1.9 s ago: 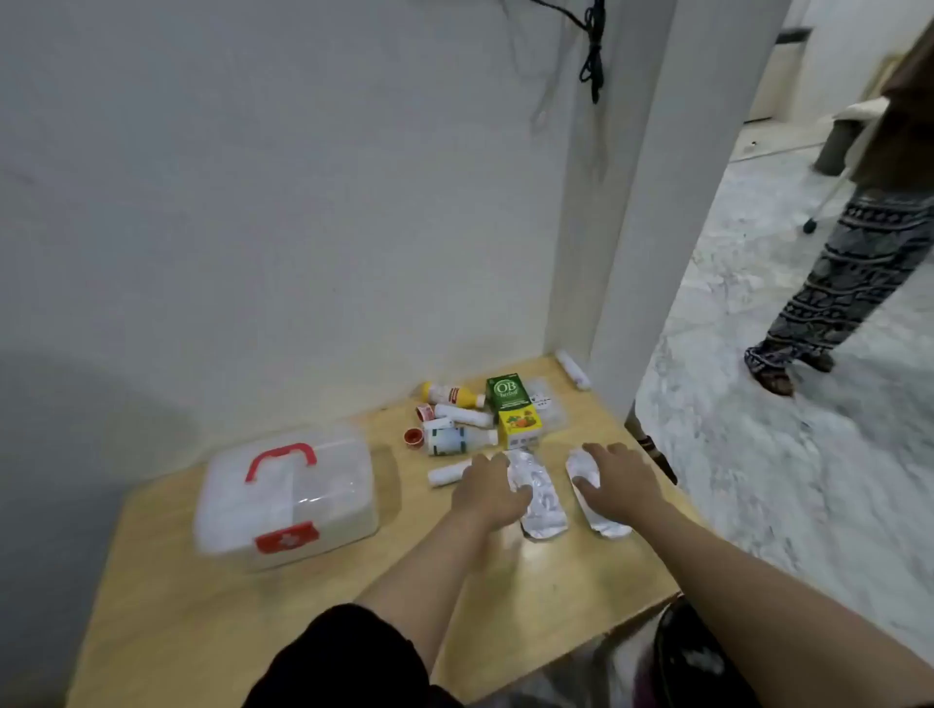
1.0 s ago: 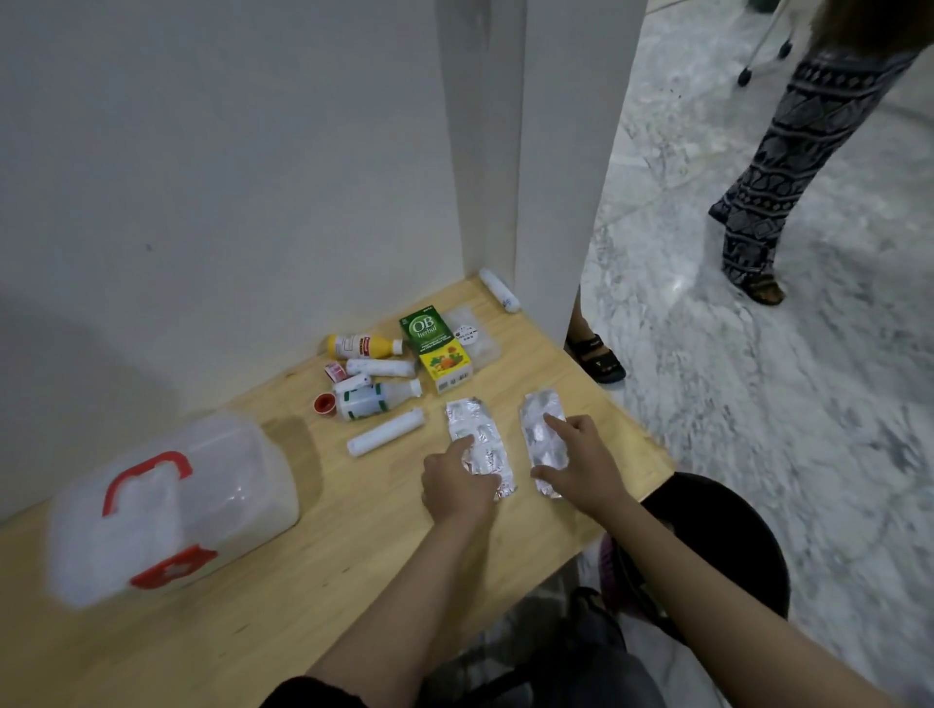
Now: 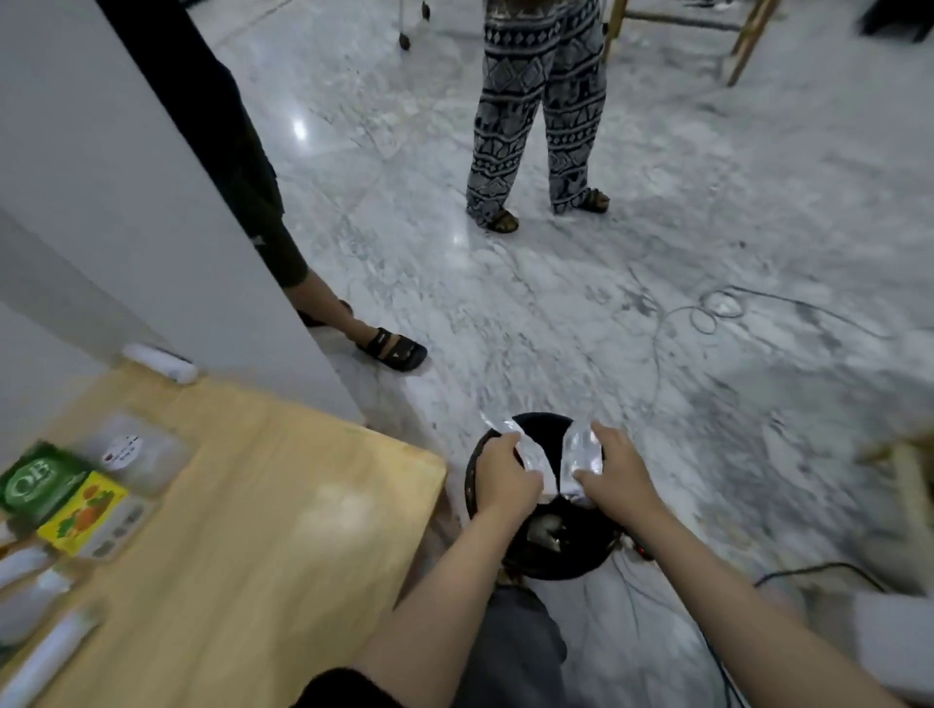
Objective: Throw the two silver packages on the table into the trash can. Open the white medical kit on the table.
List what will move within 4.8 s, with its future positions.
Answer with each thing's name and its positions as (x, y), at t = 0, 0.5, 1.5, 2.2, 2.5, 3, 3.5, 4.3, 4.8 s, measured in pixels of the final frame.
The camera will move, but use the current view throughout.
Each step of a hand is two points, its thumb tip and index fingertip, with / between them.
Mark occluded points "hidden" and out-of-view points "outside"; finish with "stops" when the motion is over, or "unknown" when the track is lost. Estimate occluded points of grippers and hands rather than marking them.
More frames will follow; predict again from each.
silver foil package: (528, 455) (530, 489) hidden hidden hidden hidden hidden hidden hidden
silver foil package: (579, 460) (569, 504) hidden hidden hidden hidden hidden hidden hidden
left hand: (536, 469)/(516, 429) (534, 506)/(529, 479) (366, 594)/(294, 542) outside outside outside outside outside outside
right hand: (580, 471)/(591, 429) (563, 511)/(574, 481) (355, 516)/(348, 453) outside outside outside outside outside outside

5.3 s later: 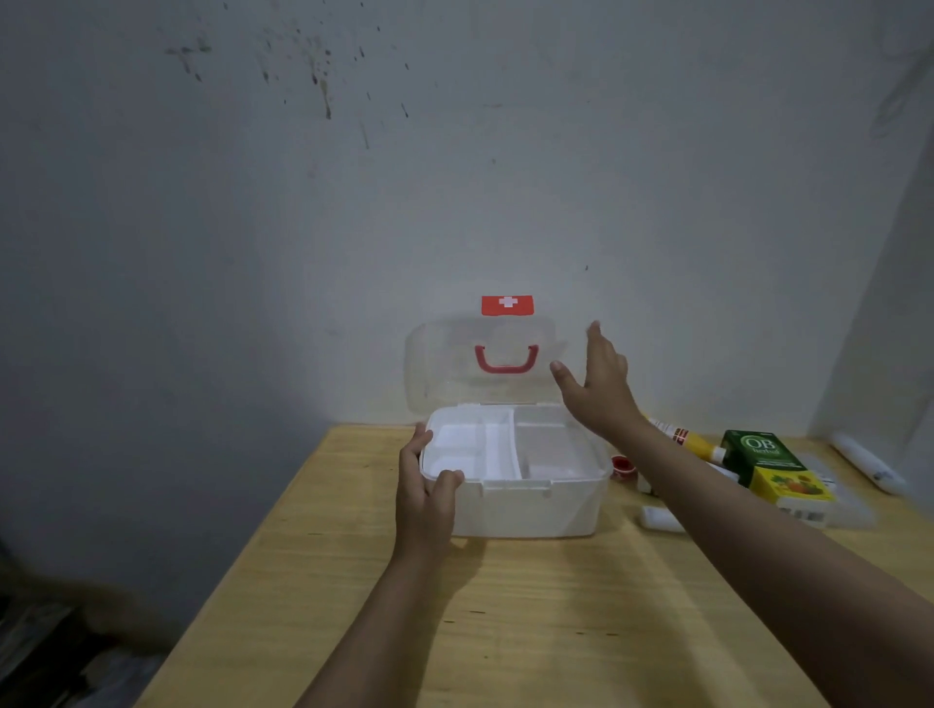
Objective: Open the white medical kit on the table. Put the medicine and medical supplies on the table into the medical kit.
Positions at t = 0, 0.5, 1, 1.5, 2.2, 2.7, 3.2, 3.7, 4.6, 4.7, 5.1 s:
green and yellow medicine box: (776, 474) (776, 474) (765, 465) (777, 420) (557, 451) (533, 463) (529, 463) (539, 472) stops
clear plastic packet with label: (842, 496) (842, 496) (842, 496) (842, 496) (842, 496) (842, 496) (842, 496) (807, 470) (732, 414) (675, 412) (551, 440)
right hand: (551, 361)/(594, 322) (593, 391)/(610, 359) (775, 500)/(786, 477) (781, 451)/(796, 427) (579, 435)/(563, 425) (547, 476)/(547, 462) (535, 471)/(535, 458) (777, 457)/(781, 447) (762, 435)/(770, 432) (708, 430)/(716, 424) (567, 445)/(573, 432)

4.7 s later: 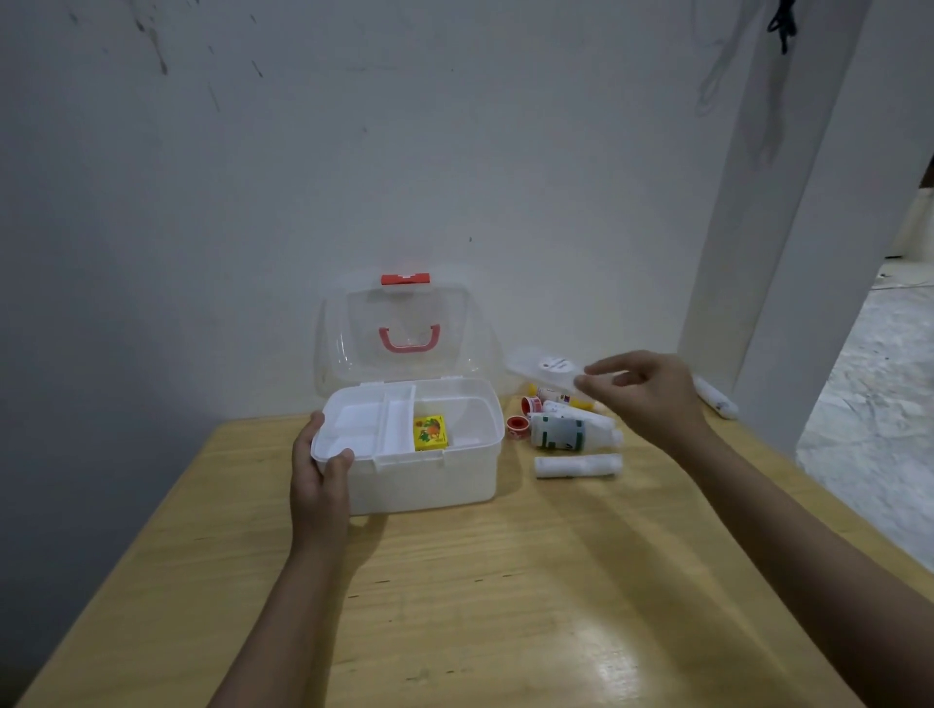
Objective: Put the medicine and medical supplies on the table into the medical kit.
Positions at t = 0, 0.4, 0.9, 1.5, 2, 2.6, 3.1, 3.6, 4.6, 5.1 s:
clear plastic packet with label: (549, 366) (442, 406) (428, 421) stops
white bottle with green label: (572, 432) (572, 432) (572, 432) (572, 432) (572, 432) (569, 417) (489, 378) (469, 420) stops
yellow bottle with white cap: (572, 400) (572, 400) (572, 400) (572, 400) (572, 400) (572, 400) (572, 400) (572, 400) (566, 391) (544, 347)
right hand: (576, 379)/(583, 373) (458, 409)/(465, 397) (436, 414)/(442, 414) (436, 413)/(433, 408) (600, 421)/(598, 405) (604, 414)/(603, 405) (536, 356)/(531, 341) (473, 398)/(476, 382) (590, 399)/(593, 391) (584, 351)/(586, 332)

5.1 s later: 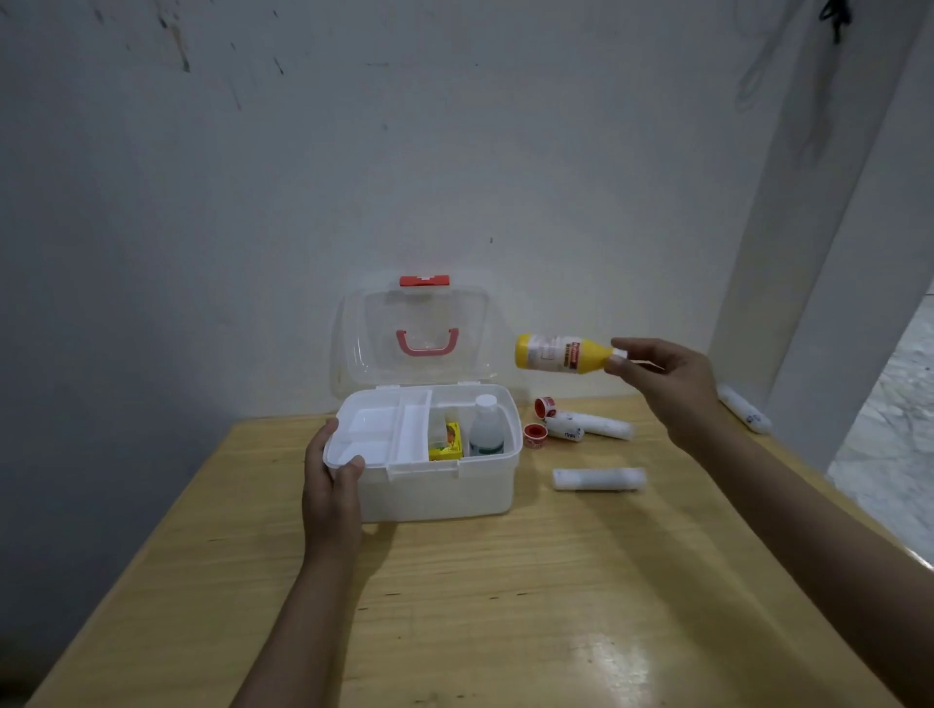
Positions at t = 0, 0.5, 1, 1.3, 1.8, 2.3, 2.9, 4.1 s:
yellow bottle with white cap: (566, 355) (479, 428) (447, 445) (458, 441) stops
long white gauze roll: (598, 479) (598, 479) (598, 479) (598, 479) (594, 481) (621, 399) (593, 422) (492, 379)
long white gauze roll: (598, 425) (598, 425) (598, 425) (598, 425) (598, 425) (598, 425) (590, 409) (505, 384)
right hand: (609, 360)/(612, 339) (489, 409)/(492, 392) (449, 437)/(447, 424) (549, 437)/(546, 422) (607, 480)/(601, 465) (626, 405)/(624, 403) (598, 438)/(600, 423) (509, 389)/(481, 375)

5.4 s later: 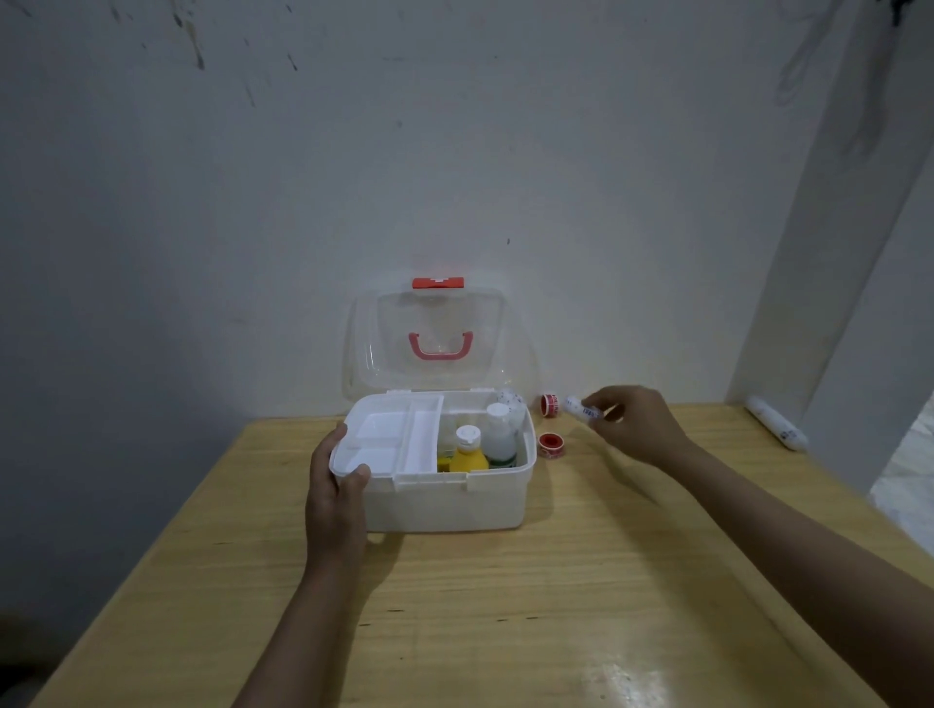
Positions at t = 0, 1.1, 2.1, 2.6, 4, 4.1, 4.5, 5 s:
small white gauze roll: (582, 410) (372, 452) stops
red medical tape roll: (550, 445) (550, 445) (541, 415) (571, 414) (483, 360) (438, 379) (383, 411) (386, 426)
red medical tape roll: (549, 406) (549, 406) (549, 406) (549, 406) (449, 356) (407, 380) (364, 418) (371, 413)
right hand: (592, 419)/(583, 409) (528, 368)/(521, 362) (528, 425)/(533, 410) (570, 421)/(576, 416) (442, 368)/(447, 356) (400, 390)/(405, 378) (357, 423)/(366, 415) (380, 419)/(383, 399)

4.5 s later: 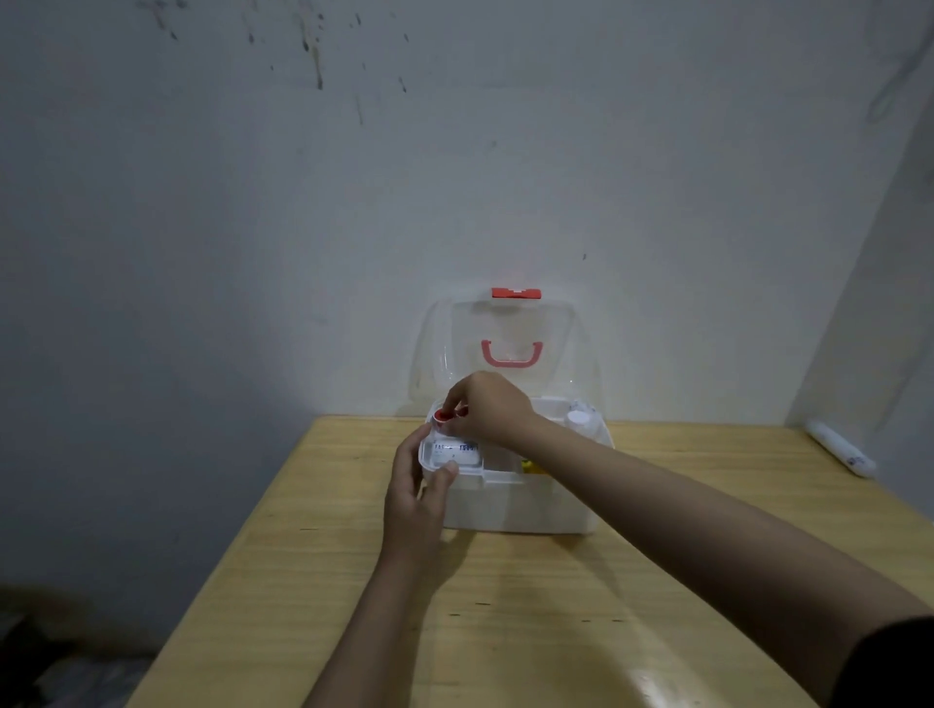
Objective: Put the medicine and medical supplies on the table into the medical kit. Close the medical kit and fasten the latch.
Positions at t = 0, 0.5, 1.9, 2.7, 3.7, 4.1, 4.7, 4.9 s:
long white gauze roll: (841, 448) (841, 448) (844, 439) (592, 393) (522, 435) stops
left hand: (453, 464)/(437, 425) (455, 463)/(438, 423) (446, 461)/(426, 423) (452, 462)/(434, 426) (450, 463)/(435, 427) (453, 461)/(430, 420) (476, 456)/(431, 394) (482, 442)/(432, 386)
right hand: (437, 423)/(443, 416) (461, 420)/(461, 401) (858, 462)/(849, 451) (586, 397)/(587, 386) (554, 329)/(596, 309) (569, 359)/(604, 302) (577, 464)/(597, 396) (579, 455)/(599, 389)

